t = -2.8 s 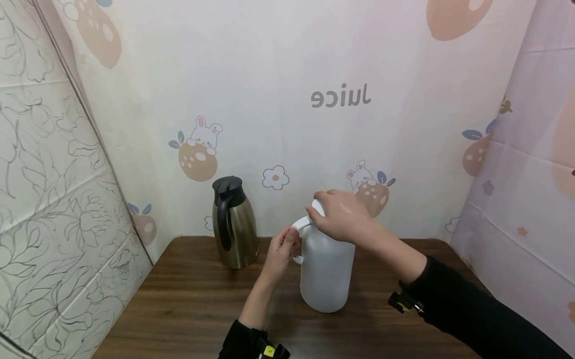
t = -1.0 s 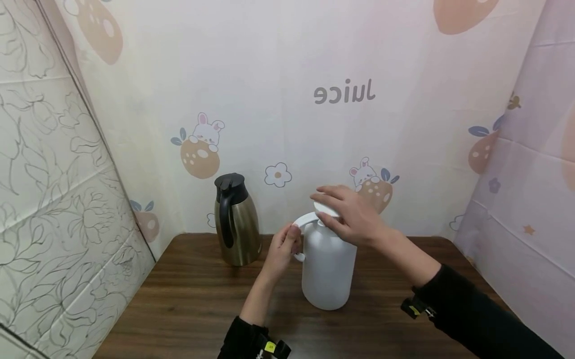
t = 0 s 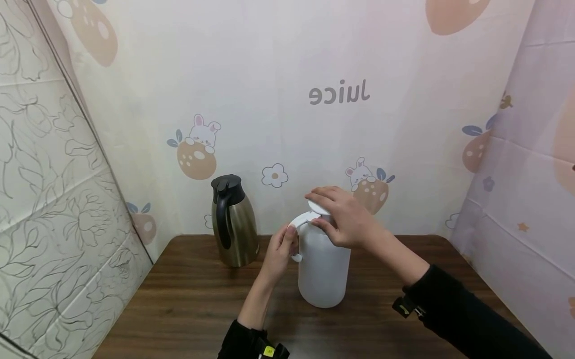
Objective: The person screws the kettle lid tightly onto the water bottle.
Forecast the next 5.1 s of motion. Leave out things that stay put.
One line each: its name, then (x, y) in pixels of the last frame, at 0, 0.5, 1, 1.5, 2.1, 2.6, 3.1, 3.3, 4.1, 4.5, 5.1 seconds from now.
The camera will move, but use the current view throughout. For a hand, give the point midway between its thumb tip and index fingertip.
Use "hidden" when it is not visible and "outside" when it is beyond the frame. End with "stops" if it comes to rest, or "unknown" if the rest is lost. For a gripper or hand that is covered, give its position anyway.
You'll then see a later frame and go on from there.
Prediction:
white thermos jug: (324, 263) (324, 264) (324, 264) (324, 264) (324, 262) (324, 262) (317, 253) (311, 249) (291, 237) (288, 234) (282, 229)
white round jug lid: (327, 205) (327, 205) (327, 204) (328, 205) (329, 204) (328, 203) (318, 195) (311, 192) (289, 184) (285, 181) (278, 178)
left hand: (304, 235) (305, 235) (305, 235) (304, 236) (303, 236) (303, 236) (305, 236) (305, 236) (296, 229) (290, 225) (283, 220)
right hand: (317, 210) (314, 206) (316, 205) (317, 207) (347, 228) (345, 240) (338, 230) (335, 228) (322, 234) (341, 242) (347, 244)

